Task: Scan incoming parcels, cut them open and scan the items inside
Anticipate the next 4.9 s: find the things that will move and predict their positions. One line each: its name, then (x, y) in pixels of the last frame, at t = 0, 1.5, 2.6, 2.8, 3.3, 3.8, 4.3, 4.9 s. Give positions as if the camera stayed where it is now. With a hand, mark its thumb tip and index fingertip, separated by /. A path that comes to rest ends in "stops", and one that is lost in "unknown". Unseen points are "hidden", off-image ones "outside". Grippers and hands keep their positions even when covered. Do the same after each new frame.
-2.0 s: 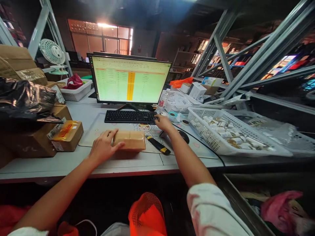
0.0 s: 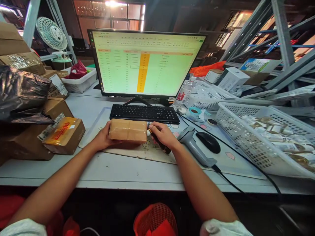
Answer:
small taped cardboard box: (128, 133) (122, 134) (130, 142) (131, 142) (129, 138) (124, 140) stops
black and yellow utility knife: (159, 139) (137, 136) (116, 147) (125, 144) (164, 148) (158, 145) (115, 136) (169, 146)
left hand: (122, 142)/(116, 122) (123, 142)/(130, 129) (127, 151)/(123, 127) (126, 152)/(122, 127) (120, 147)/(117, 124) (120, 141)/(120, 130) (122, 143)/(119, 139) (124, 145)/(125, 133)
right hand: (147, 126)/(150, 131) (141, 140)/(138, 125) (143, 141)/(134, 132) (146, 139)/(138, 135) (171, 149)/(162, 146) (161, 141)/(158, 136) (127, 129)/(127, 130) (169, 142)/(168, 139)

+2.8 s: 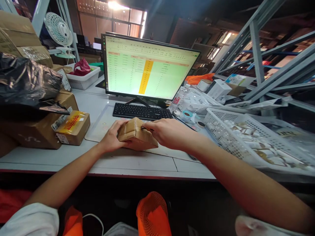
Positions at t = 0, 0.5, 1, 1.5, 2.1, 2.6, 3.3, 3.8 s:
small taped cardboard box: (136, 134) (135, 132) (130, 133) (129, 135) (131, 134) (131, 135) (133, 132) (131, 133)
black and yellow utility knife: (145, 128) (165, 138) (158, 137) (130, 125) (168, 139) (171, 144) (177, 152) (177, 152)
left hand: (132, 143)/(129, 121) (126, 139)/(124, 119) (126, 134)/(127, 125) (128, 135)/(125, 132) (130, 138)/(131, 128) (129, 137)/(129, 131) (129, 138)/(131, 137) (116, 128)/(123, 132)
right hand: (151, 132)/(144, 128) (168, 143)/(161, 140) (160, 137)/(157, 132) (133, 124)/(132, 125) (167, 138)/(165, 136) (133, 129)/(132, 123) (138, 115)/(142, 122) (140, 125)/(132, 128)

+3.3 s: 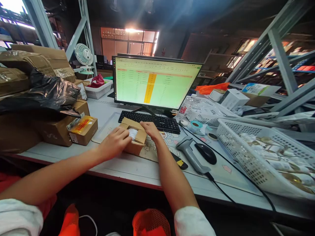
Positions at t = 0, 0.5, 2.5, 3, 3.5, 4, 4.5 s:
small taped cardboard box: (133, 137) (130, 138) (263, 179) hidden hidden hidden hidden
round white tin: hidden hidden hidden hidden (129, 153) (126, 146) (139, 139)
small bottle with white cap: hidden hidden hidden hidden hidden (117, 129) (118, 137)
clear plastic wrap: (132, 133) (130, 137) hidden hidden (128, 157) (125, 152) (137, 139)
left hand: (127, 142)/(130, 141) (117, 132)/(124, 137) unknown
right hand: (139, 122)/(144, 129) (138, 131)/(131, 133) outside unknown

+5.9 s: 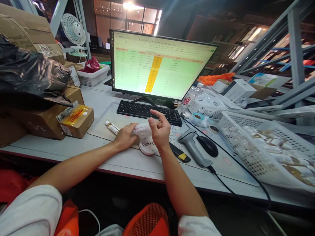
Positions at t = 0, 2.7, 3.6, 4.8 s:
grey barcode scanner: (193, 146) (193, 146) hidden (185, 138)
round tin with blue label: hidden (139, 136) (134, 131) (127, 132)
left hand: (136, 135)/(140, 126) (137, 129)/(135, 126) (135, 128)/(134, 121) (149, 144)/(148, 140)
right hand: (149, 118)/(149, 113) (232, 162)/(227, 156) unknown

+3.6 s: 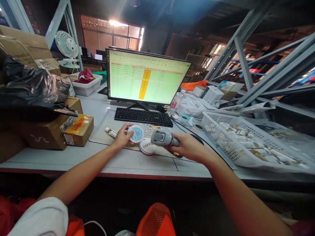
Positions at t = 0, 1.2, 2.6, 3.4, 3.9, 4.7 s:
grey barcode scanner: hidden (178, 135) (170, 126) (163, 132) (163, 130) (171, 132)
round tin with blue label: (135, 134) (128, 135) stops
small bottle with white cap: (111, 132) (111, 132) (120, 115) (139, 132) (137, 131) (115, 115)
left hand: (135, 131)/(133, 126) (148, 144)/(147, 141) (118, 116)/(114, 109) (133, 131)/(134, 133) (134, 128)/(135, 129) (116, 119)/(119, 115)

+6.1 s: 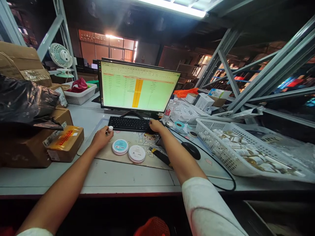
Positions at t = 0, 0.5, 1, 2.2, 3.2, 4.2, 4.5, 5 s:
grey barcode scanner: (159, 141) (162, 141) (164, 142) (155, 141) (167, 146) stops
small bottle with white cap: (109, 130) (115, 128) (119, 131) (123, 137) (108, 130) stops
left hand: (113, 132)/(110, 133) (111, 126)/(110, 123) (115, 130)/(113, 127) (122, 135)/(120, 131) (114, 130)/(112, 132) stops
right hand: (151, 125)/(149, 125) (144, 124)/(143, 124) (169, 143)/(170, 137) (159, 151)/(158, 150) (188, 149)/(189, 142) (184, 149)/(182, 143) stops

